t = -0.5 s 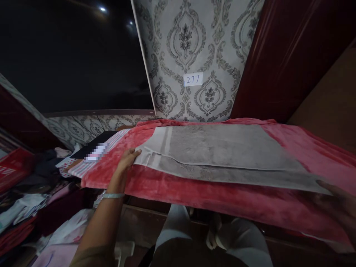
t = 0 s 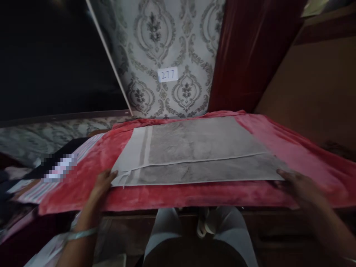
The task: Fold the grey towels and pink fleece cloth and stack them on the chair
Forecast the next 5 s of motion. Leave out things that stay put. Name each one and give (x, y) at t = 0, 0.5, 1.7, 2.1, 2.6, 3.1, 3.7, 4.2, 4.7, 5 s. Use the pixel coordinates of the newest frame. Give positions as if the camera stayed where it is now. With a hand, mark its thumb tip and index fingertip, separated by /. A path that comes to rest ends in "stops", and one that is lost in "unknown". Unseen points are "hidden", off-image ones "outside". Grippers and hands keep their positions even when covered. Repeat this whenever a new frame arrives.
grey towel with white stripes: (192, 150) (184, 149) (191, 153) (195, 153) (194, 153) (193, 153) (193, 154) (193, 155) (191, 153) (190, 154)
left hand: (119, 171)/(117, 174) (120, 171)/(122, 166) (114, 172)/(119, 162) (115, 175)/(121, 167) (117, 172)/(123, 169) (123, 173)/(127, 169) (123, 176)/(125, 170) (121, 178)/(124, 175) (163, 173)/(171, 167) (161, 179)/(170, 173)

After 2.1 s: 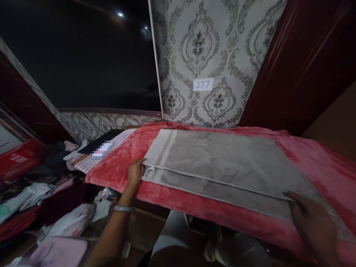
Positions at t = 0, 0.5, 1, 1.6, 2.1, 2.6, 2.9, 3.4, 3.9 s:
left hand: (141, 165)/(147, 159) (144, 163)/(149, 161) (148, 166)/(152, 163) (148, 168)/(150, 163) (146, 169)/(148, 168) (183, 176)/(192, 172) (182, 180)/(190, 177) (157, 174)/(163, 167) (150, 176)/(158, 171)
right hand: (289, 199)/(282, 196) (297, 201)/(289, 198) (289, 200)/(279, 193) (289, 206)/(281, 198) (294, 209)/(286, 206) (227, 187)/(218, 182) (229, 193)/(219, 188) (228, 195)/(220, 189) (228, 197)/(220, 192)

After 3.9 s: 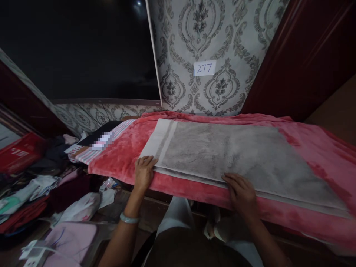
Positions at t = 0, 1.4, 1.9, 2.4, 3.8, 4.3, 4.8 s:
grey towel with white stripes: (221, 154) (209, 151) (206, 148) (211, 151) (213, 148) stops
right hand: (228, 183)/(221, 178) (233, 182)/(225, 175) (300, 194)/(285, 174) (303, 198)/(289, 180) unknown

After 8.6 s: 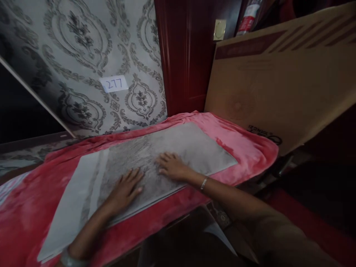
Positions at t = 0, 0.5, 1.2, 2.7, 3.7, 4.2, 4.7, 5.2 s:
left hand: (138, 185)/(140, 172) (125, 209)/(123, 193) (110, 232)/(111, 220) (120, 228)/(123, 227) (136, 196)/(134, 182) (137, 196)/(134, 183) (136, 192)/(134, 177) unknown
right hand: (160, 170)/(157, 158) (216, 155)/(216, 147) (189, 189)/(183, 185) (178, 196)/(176, 198) (207, 150)/(207, 142) (182, 166)/(179, 155) (183, 163)/(181, 154) (174, 167)/(171, 158)

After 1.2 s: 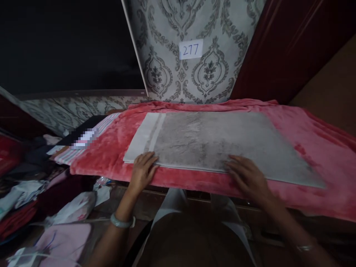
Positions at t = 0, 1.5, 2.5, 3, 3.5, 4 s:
left hand: (158, 165)/(159, 158) (165, 166)/(165, 167) (179, 152)/(179, 142) (179, 153)/(178, 143) (179, 149)/(181, 138) unknown
right hand: (233, 171)/(226, 164) (218, 170)/(215, 171) (271, 146)/(274, 137) (231, 148)/(230, 137) (232, 147)/(232, 138) (218, 147)/(217, 137)

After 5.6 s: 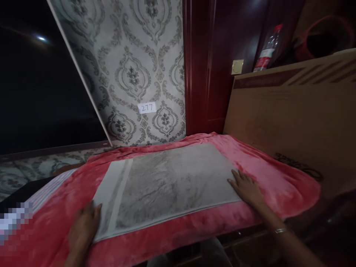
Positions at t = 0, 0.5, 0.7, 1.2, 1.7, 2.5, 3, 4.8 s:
right hand: (231, 179)/(234, 171) (241, 176)/(243, 171) (243, 175)/(243, 172) (245, 177)/(243, 175) (245, 177)/(243, 176) (247, 180)/(245, 174) (246, 182)/(247, 175) (197, 181)/(196, 169)

